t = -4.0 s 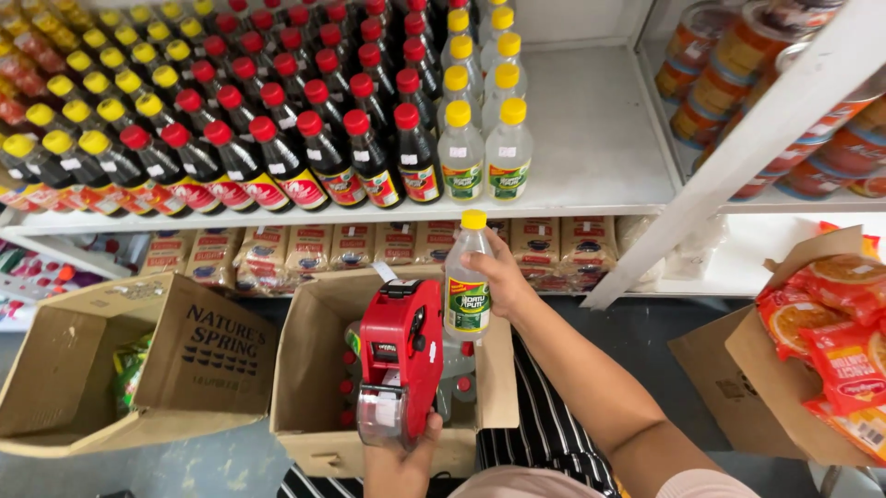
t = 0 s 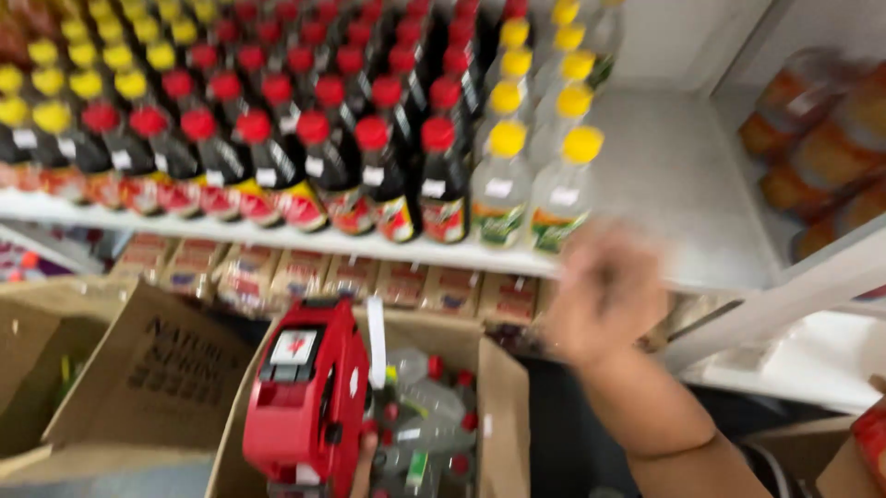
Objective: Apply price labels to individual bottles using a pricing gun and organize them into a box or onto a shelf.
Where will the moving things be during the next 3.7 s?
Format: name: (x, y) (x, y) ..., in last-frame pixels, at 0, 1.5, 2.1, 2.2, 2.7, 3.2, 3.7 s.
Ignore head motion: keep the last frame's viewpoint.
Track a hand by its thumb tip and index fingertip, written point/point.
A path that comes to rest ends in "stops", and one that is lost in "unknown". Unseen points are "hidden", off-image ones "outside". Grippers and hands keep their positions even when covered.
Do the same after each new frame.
red pricing gun: (310, 398) (280, 439) (269, 437) (269, 434) (267, 429) (342, 435) (364, 445)
clear bottle with yellow cap: (399, 367) (379, 421) (380, 412) (373, 410) (400, 442) (414, 365) (415, 361)
left hand: (370, 475)/(347, 447) (341, 479)/(326, 466) (334, 475)/(320, 459) (337, 475)/(324, 467) (337, 471)/(331, 469) outside/(364, 481) outside
right hand: (583, 254)/(594, 244) (377, 488)/(380, 488) (361, 455)/(355, 448) (355, 451)/(347, 447) (403, 435)/(383, 410) (422, 323)/(395, 305) (418, 323)/(389, 304)

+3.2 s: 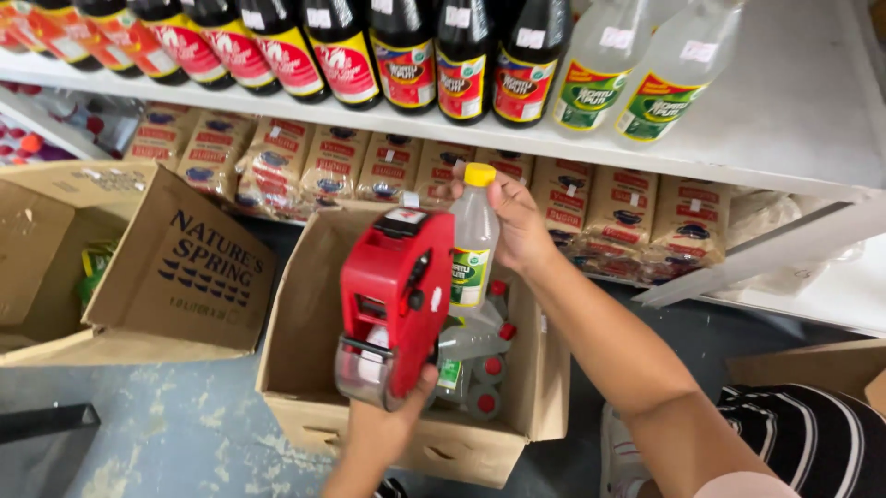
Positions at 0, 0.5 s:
red pricing gun: (396, 304) (422, 313)
left hand: (431, 372)/(417, 348) (452, 377)/(434, 365)

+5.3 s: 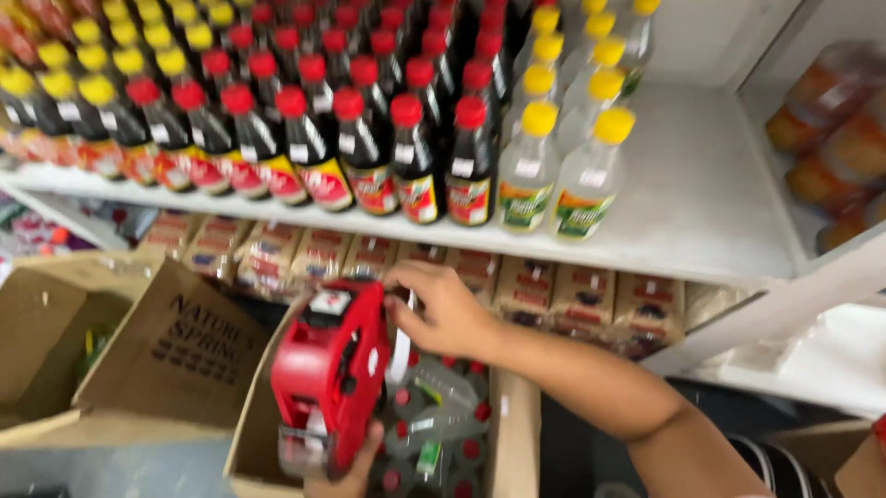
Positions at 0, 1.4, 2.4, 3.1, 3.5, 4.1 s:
red pricing gun: (332, 373) (316, 390) (271, 396) (374, 398) (370, 392) (379, 397)
clear bottle with yellow cap: (443, 383) hidden (415, 357) (428, 339) (422, 330) (425, 316)
left hand: (376, 465)/(355, 437) (357, 437)/(346, 417) (338, 436)/(331, 405) (395, 461)/(383, 441) (397, 455)/(380, 425) (398, 464)/(392, 448)
right hand: (392, 304)/(382, 283) (371, 372)/(369, 367) (419, 355)/(402, 336) (433, 285)/(424, 288) (437, 269)/(416, 288) (444, 261)/(424, 273)

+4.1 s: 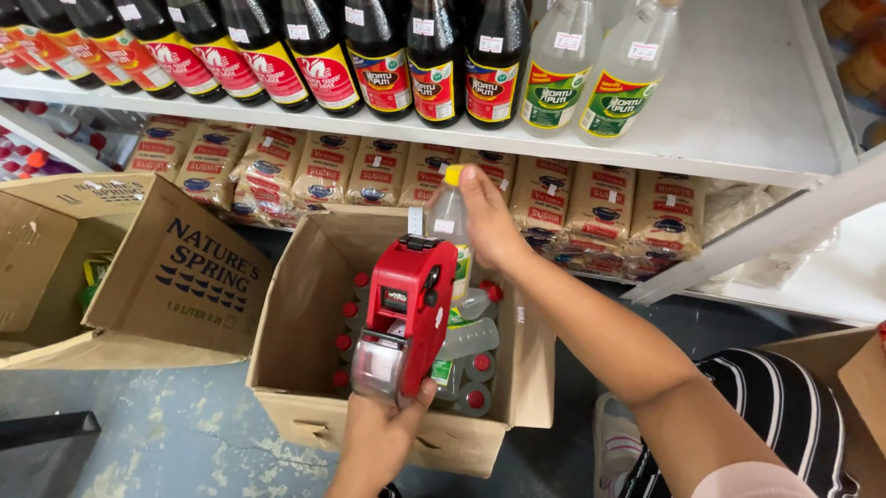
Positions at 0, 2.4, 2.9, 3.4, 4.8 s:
red pricing gun: (406, 318) hidden hidden (355, 255) (350, 270)
clear bottle with yellow cap: (448, 232) outside outside outside outside
clear bottle with red cap: hidden hidden hidden (457, 281) (449, 263)
right hand: (467, 170)/(444, 186) outside outside (708, 36)/(777, 6) (450, 266)/(451, 237)

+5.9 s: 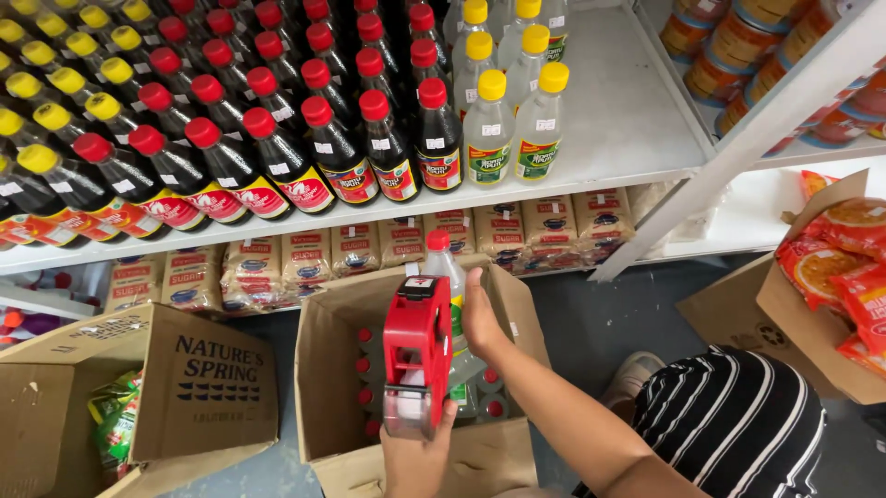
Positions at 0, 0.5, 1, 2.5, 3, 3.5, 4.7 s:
red pricing gun: (418, 354) (423, 353) (404, 376) hidden hidden hidden (439, 354)
clear bottle with red cap: (444, 288) (445, 289) (457, 285) (589, 30) (558, 28) (575, 43) (575, 43)
left hand: (455, 403)/(437, 385) (455, 407)/(445, 396) (441, 433)/(405, 397) unknown
right hand: (476, 270)/(439, 279) (478, 276)/(457, 268) (485, 267)/(446, 272) (566, 55)/outside (539, 48)/outside (525, 237)/(522, 231) (549, 362)/(526, 345)

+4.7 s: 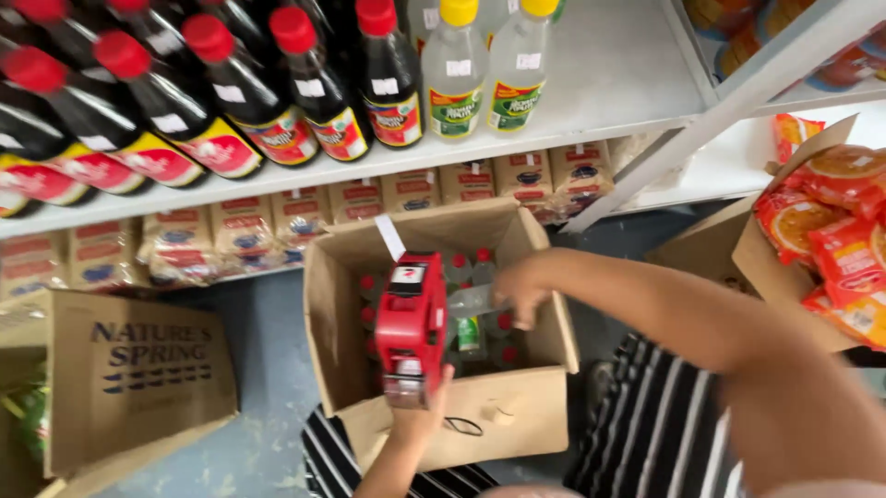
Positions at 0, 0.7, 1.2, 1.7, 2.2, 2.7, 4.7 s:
red pricing gun: (411, 326) (370, 364) (382, 376) (445, 352) (482, 339) (494, 336) hidden
clear bottle with red cap: (472, 300) (435, 316) (441, 289) (469, 247) (445, 248) (463, 232) (554, 13)
left hand: (450, 373)/(437, 355) (433, 380)/(402, 356) (467, 383)/(442, 375) (519, 386)/(481, 375) (562, 368)/(502, 362) (570, 378)/(535, 358) unknown
right hand: (528, 331)/(504, 313) (453, 334)/(430, 309) (433, 265)/(418, 300) (474, 210)/(440, 247) (471, 211)/(428, 227) (505, 199)/(439, 199) (538, 58)/outside

